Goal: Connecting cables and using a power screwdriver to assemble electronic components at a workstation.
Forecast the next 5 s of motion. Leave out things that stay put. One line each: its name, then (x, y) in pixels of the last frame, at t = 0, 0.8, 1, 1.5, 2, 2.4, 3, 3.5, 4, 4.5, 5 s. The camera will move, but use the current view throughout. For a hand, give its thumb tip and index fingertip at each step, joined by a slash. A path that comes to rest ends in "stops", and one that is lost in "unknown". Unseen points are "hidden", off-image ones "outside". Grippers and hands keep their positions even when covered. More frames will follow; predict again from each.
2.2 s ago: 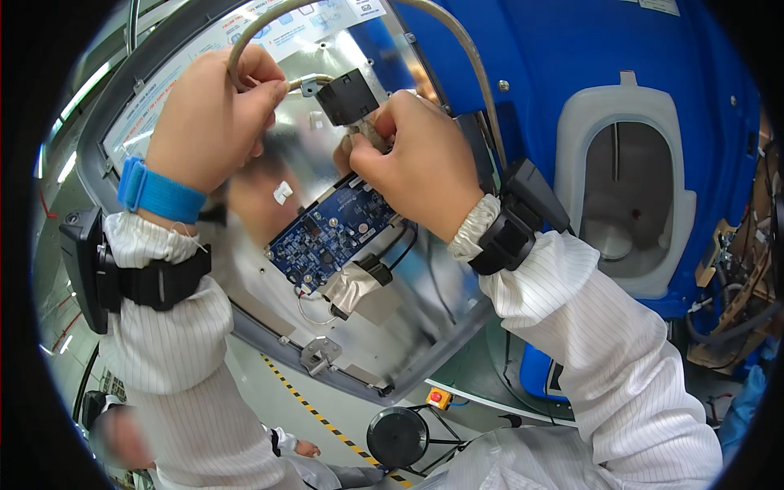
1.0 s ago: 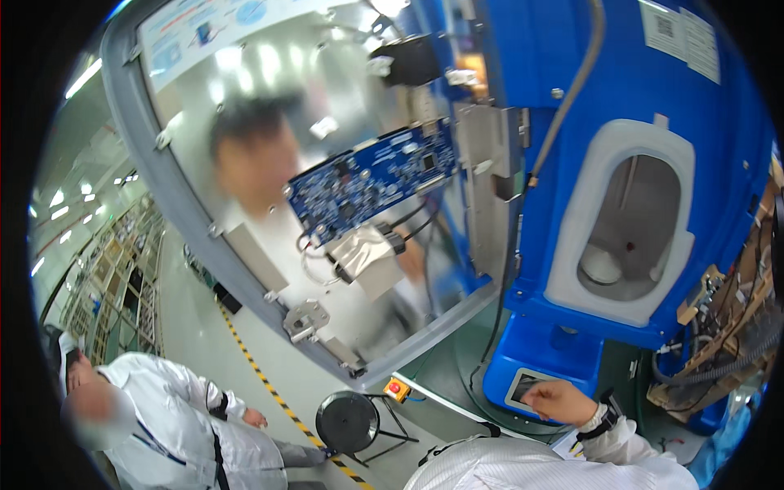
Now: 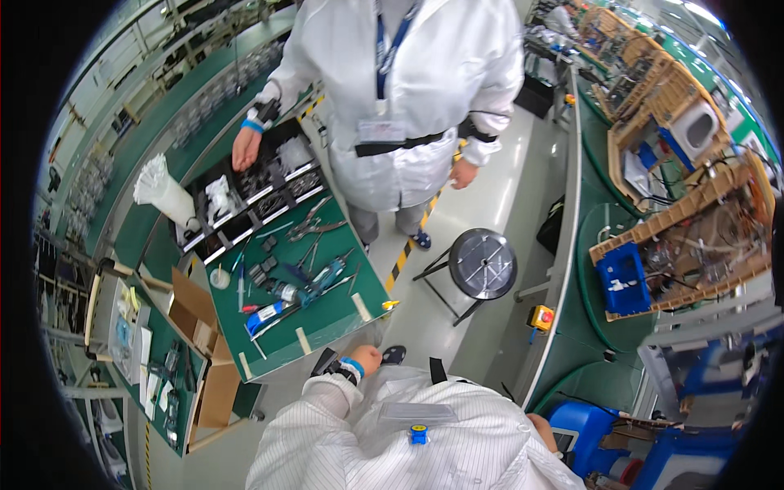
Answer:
teal Makita power screwdriver: (170, 361) (170, 361) (170, 361) (170, 361) (170, 361) (170, 361) (166, 374) (159, 376) (191, 324) (252, 356) (411, 379)
left hand: (379, 356)/(377, 358) (335, 377)/(338, 376) (328, 391)/(330, 389) (326, 388)/(328, 388) (258, 351)/(262, 348) (177, 373)/(191, 370) (169, 364)/(170, 377) (166, 368)/(160, 380) (200, 329)/(193, 323) (250, 348)/(261, 350) (334, 352)/(341, 354)
right hand: (519, 421)/(519, 421) (512, 372)/(511, 376) (509, 370)/(508, 373) (518, 374)/(518, 376) (453, 318)/(454, 322) (437, 305)/(440, 310) (470, 321)/(470, 323) (456, 319)/(460, 318) (312, 307)/(316, 306) (283, 377)/(249, 349) (410, 416)/(428, 385)

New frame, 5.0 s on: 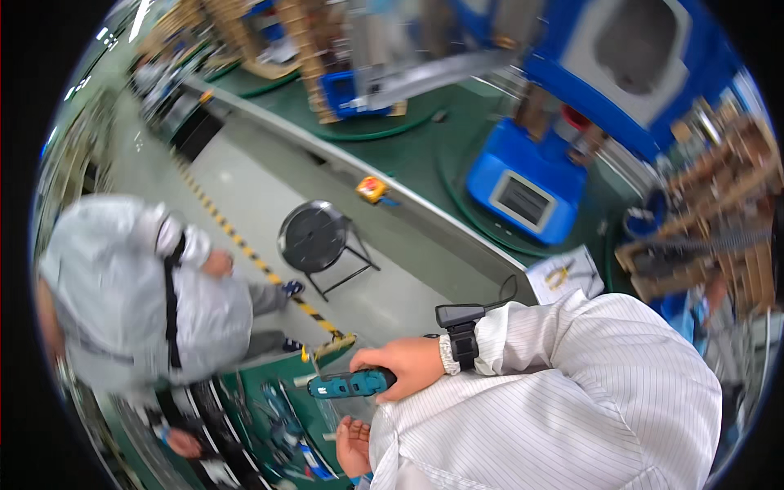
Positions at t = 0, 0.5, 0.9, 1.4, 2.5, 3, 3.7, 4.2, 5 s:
teal Makita power screwdriver: (350, 385) (485, 319) (517, 346) (552, 346) (477, 305) (445, 320) (429, 305) (447, 258) outside
small silver screw: hidden hidden hidden hidden (361, 263) (321, 295) (290, 281) (336, 107) hidden
left hand: (341, 425)/(348, 418) (348, 334)/(356, 334) (452, 275)/(453, 278) (492, 228)/(488, 226) (347, 261)/(358, 262) (307, 290)/(319, 288) (276, 281)/(284, 277) (273, 187)/(290, 184) unknown
right hand: (389, 396)/(362, 370) (482, 341)/(496, 324) (512, 363)/(525, 357) (548, 365)/(560, 358) (501, 344)/(498, 300) (473, 350)/(472, 308) (456, 342)/(455, 293) (490, 301)/(465, 253) (666, 13)/(648, 1)

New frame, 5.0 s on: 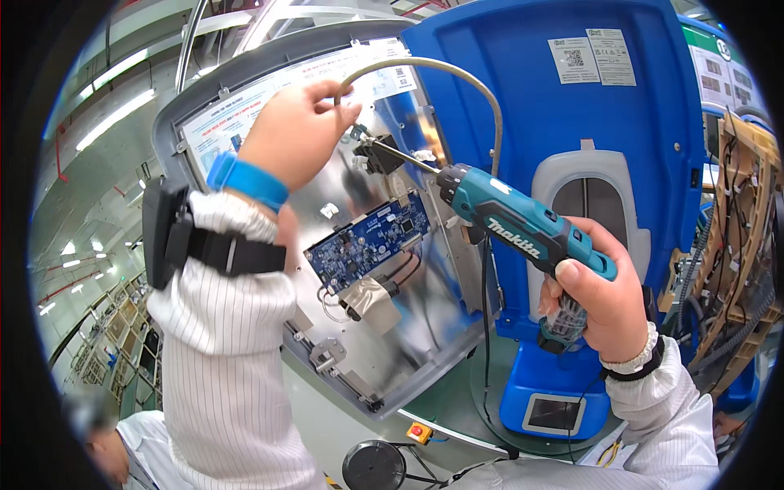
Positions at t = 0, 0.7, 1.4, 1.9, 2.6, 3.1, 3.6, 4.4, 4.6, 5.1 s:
teal Makita power screwdriver: (519, 222) (495, 215) (501, 76) (513, 77) (532, 78) (510, 75) (472, 79) (445, 71) (442, 68) (457, 68)
gray cable: (435, 64) (437, 46) (507, 120) (393, 35) (402, 39) (405, 44) (399, 50) stops
left hand: (350, 108)/(341, 100) (373, 104)/(367, 113) (361, 80)/(359, 78) (342, 87)/(350, 90) (350, 99)/(347, 101) (346, 104)/(343, 101) (207, 252)/(186, 241) (315, 330)/(322, 320) (316, 334)/(321, 324) (316, 344)/(318, 335)
right hand: (561, 273)/(550, 236) (525, 254)/(528, 221) (654, 9)/outside unknown

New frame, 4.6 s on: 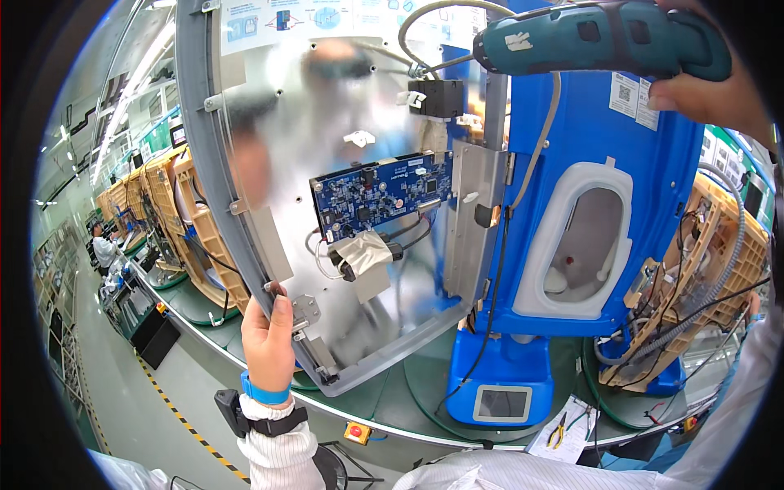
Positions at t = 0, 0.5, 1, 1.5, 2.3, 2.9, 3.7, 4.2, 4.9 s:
teal Makita power screwdriver: (597, 40) (589, 47) (580, 85) (581, 90) hidden hidden hidden hidden (570, 86)
gray-framed metal machine door with circuit board: (355, 169) (358, 160) (350, 156) (355, 153) (356, 151) (360, 151) (358, 155) (355, 156) (349, 154)
left hand: (281, 298)/(284, 286) (283, 311)/(281, 299) (299, 337)/(289, 324) (304, 339)/(288, 325) (302, 342)/(287, 327) (300, 339)/(285, 327) (302, 341)/(286, 327) (298, 340)/(282, 330) (304, 349)/(284, 341)
right hand: (679, 53)/(643, 4) (643, 75)/(622, 28) (616, 124)/(609, 80) (619, 118)/(605, 92) unknown

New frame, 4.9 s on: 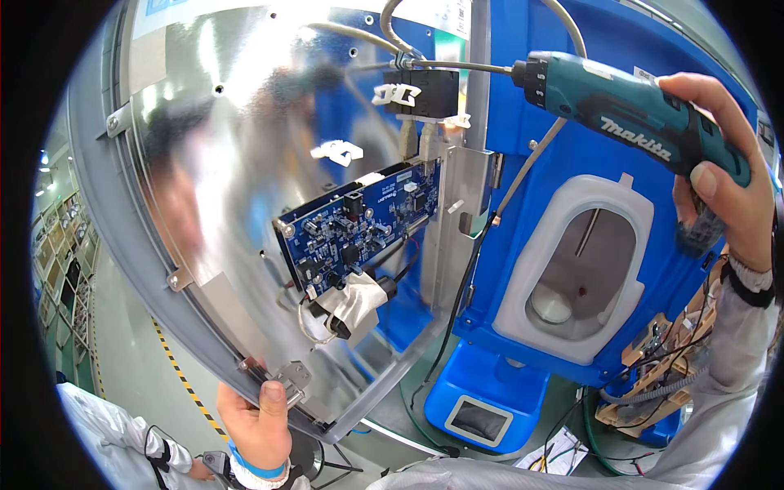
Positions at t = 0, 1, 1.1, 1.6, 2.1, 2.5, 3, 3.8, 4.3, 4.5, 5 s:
teal Makita power screwdriver: (630, 113) (633, 110) (633, 107) (635, 113) (633, 119) (676, 318) (514, 470) outside outside outside outside
gray-framed metal machine door with circuit board: (312, 184) (319, 182) (318, 183) (321, 181) (323, 179) (309, 173) (296, 281) stops
left hand: (271, 381)/(257, 361) (277, 382)/(263, 362) (277, 382)/(263, 362) (277, 379)/(264, 361) (275, 371)/(264, 352) (274, 376)/(259, 338) (310, 475)/(317, 472) outside outside outside outside
right hand: (694, 164)/(658, 85) (691, 151)/(661, 82) (695, 145)/(662, 83) (696, 154)/(661, 84) (696, 176)/(658, 91) (709, 404)/(703, 272) (528, 488)/(520, 457) outside outside outside outside

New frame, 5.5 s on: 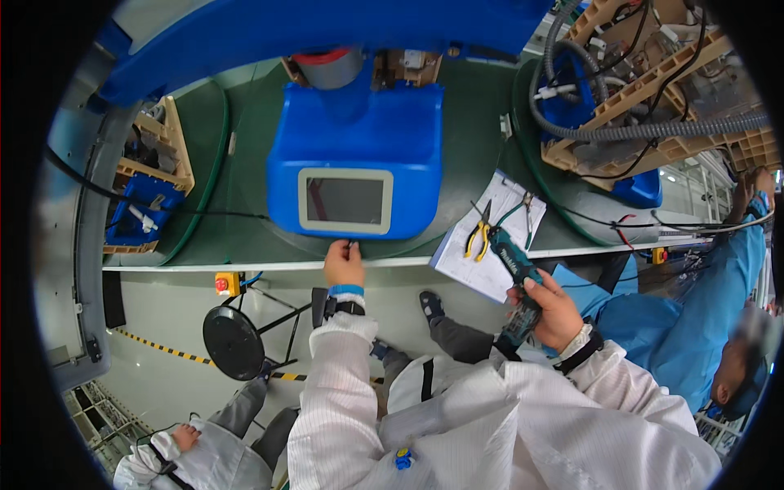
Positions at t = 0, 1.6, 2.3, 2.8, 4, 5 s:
teal Makita power screwdriver: (514, 260) (477, 174) stops
black clip-on ferrite core: hidden hidden outside outside (348, 311) (369, 310)
black cable: (147, 203) (147, 203) (147, 203) (147, 203) (147, 203) (140, 271)
left hand: (352, 245)/(345, 245) (378, 394)/(379, 388) outside outside (194, 244)/(179, 236) (219, 280)/(226, 270)
right hand: (526, 282)/(520, 271) (498, 288)/(505, 285) (375, 333)/(382, 329) (303, 435)/(307, 426) (320, 296)/(319, 306) (341, 295)/(335, 309)

